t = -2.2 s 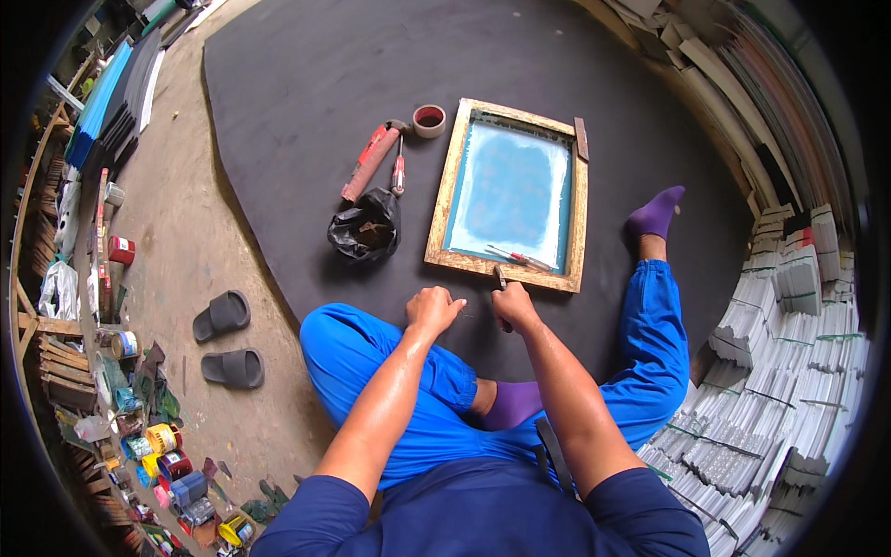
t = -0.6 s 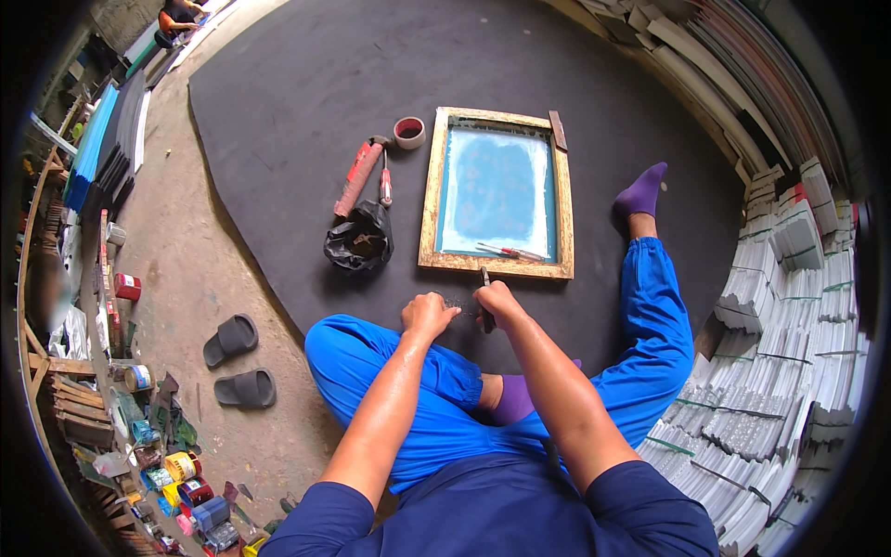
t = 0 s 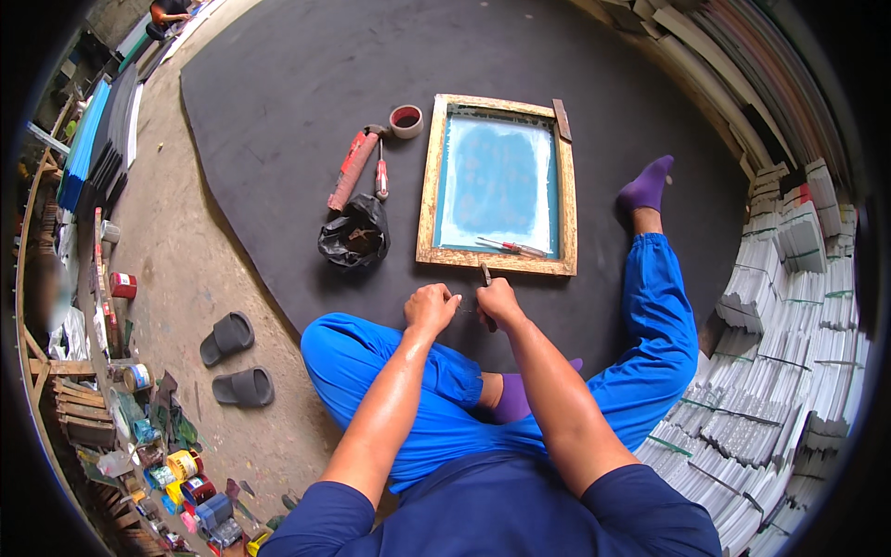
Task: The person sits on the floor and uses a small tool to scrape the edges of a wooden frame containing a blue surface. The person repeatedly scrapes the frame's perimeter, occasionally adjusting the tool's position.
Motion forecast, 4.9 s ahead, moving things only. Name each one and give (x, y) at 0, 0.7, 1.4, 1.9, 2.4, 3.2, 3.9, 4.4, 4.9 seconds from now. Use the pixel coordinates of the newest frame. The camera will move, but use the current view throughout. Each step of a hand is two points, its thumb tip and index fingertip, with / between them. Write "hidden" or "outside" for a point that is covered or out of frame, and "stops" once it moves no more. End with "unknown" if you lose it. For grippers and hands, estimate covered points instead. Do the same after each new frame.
dark-handled metal pliers: (489, 290) (483, 289) (461, 313) (491, 295) (492, 286) (459, 310) (495, 296) (495, 286) (494, 279)
left hand: (459, 298)/(446, 301) (452, 288)/(444, 295) (437, 286)/(438, 296) (453, 294)/(444, 282) (460, 295)/(451, 280) (443, 297)/(440, 294) (453, 304)/(439, 301) (459, 302)/(447, 301) (461, 299)/(449, 301)
right hand: (482, 293)/(480, 301) (475, 298)/(470, 299) (463, 328)/(460, 324) (478, 294)/(484, 299) (485, 289)/(485, 295) (467, 321)/(463, 324) (482, 297)/(486, 303) (486, 283)/(489, 290) (487, 285)/(486, 292)

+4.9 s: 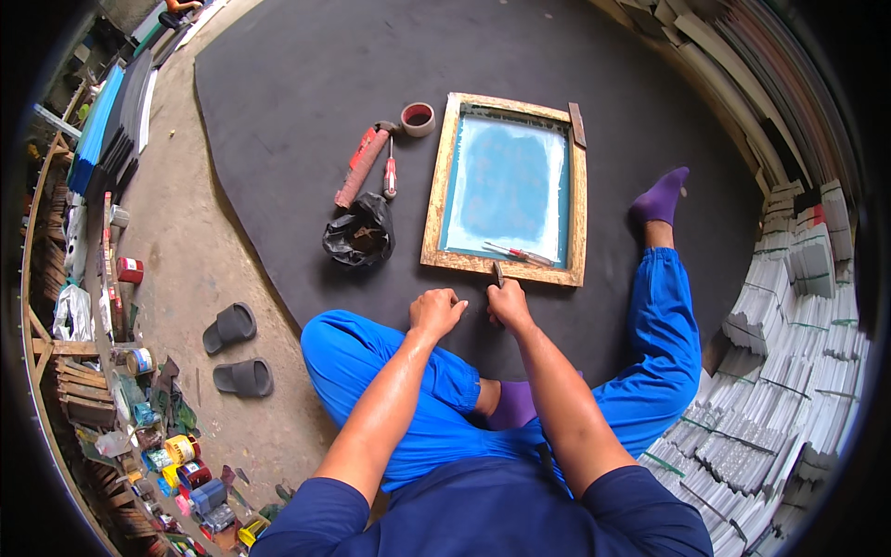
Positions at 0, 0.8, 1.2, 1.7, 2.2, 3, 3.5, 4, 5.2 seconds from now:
dark-handled metal pliers: (500, 284) (462, 316) (485, 310) (498, 289) (495, 281) (457, 322) (501, 290) (499, 283) (494, 296)
left hand: (465, 303)/(454, 303) (446, 302)/(447, 295) (448, 314)/(429, 312) (455, 313)/(435, 311) (454, 299)/(440, 304) (436, 290)/(437, 295) (449, 295)/(432, 297) (455, 292)/(440, 295) (449, 310)/(433, 309)
right hand: (493, 289)/(491, 296) (463, 330)/(465, 329) (474, 314)/(474, 316) (490, 285)/(489, 290) (491, 290)/(496, 289) (452, 333)/(456, 328) (487, 283)/(492, 292) (494, 290)/(494, 296) (481, 293)/(482, 299)

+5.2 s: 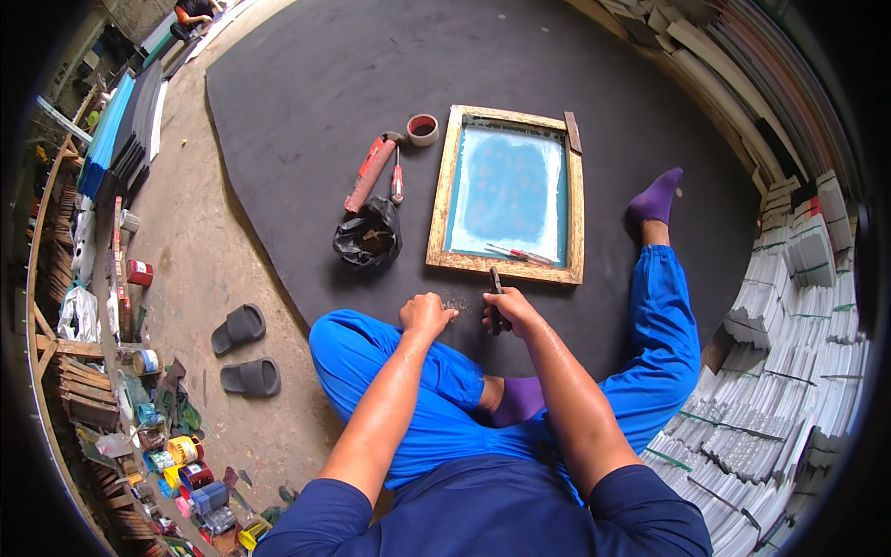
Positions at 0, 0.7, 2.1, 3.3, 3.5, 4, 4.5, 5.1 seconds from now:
dark-handled metal pliers: (497, 298) (495, 290) (499, 291) (496, 292) (475, 316) (497, 301) (500, 283) (496, 297)
left hand: (453, 312)/(438, 311) (464, 302)/(451, 304) (459, 311)/(441, 311) (461, 297)/(453, 298) (461, 298)/(459, 294) (452, 311)/(443, 310) (463, 312)/(446, 314) (463, 299)/(456, 298)
right hand: (484, 295)/(486, 301) (492, 296)/(490, 294) (487, 288)/(489, 296) (482, 303)/(476, 297) (472, 328)/(465, 323) (484, 306)/(487, 308) (495, 291)/(495, 298) (486, 312)/(480, 307)

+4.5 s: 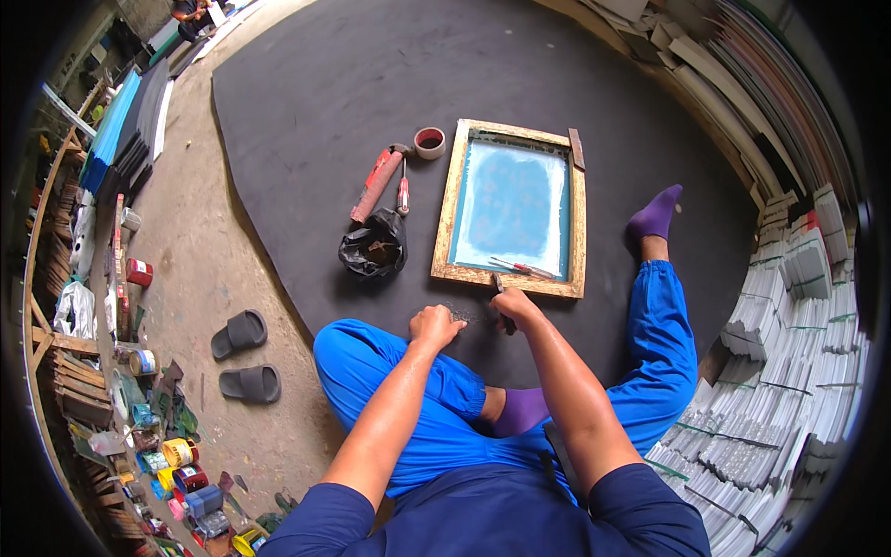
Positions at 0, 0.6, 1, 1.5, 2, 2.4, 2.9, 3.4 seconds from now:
dark-handled metal pliers: (503, 297) (498, 310) (479, 331) (503, 296) (500, 288) (499, 295) (475, 332) (495, 309)
left hand: (465, 324)/(448, 325) (466, 311)/(459, 311) (458, 313)/(455, 312) (460, 323)/(445, 322) (465, 321)/(450, 322) (465, 314)/(458, 311) (458, 313)/(455, 311) (462, 325)/(445, 325)
right hand: (497, 305)/(497, 311) (488, 325)/(483, 320) (477, 342)/(472, 337) (493, 303)/(499, 308) (501, 303)/(500, 308) (492, 310)/(487, 308) (474, 346)/(469, 343) (484, 313)/(488, 318)

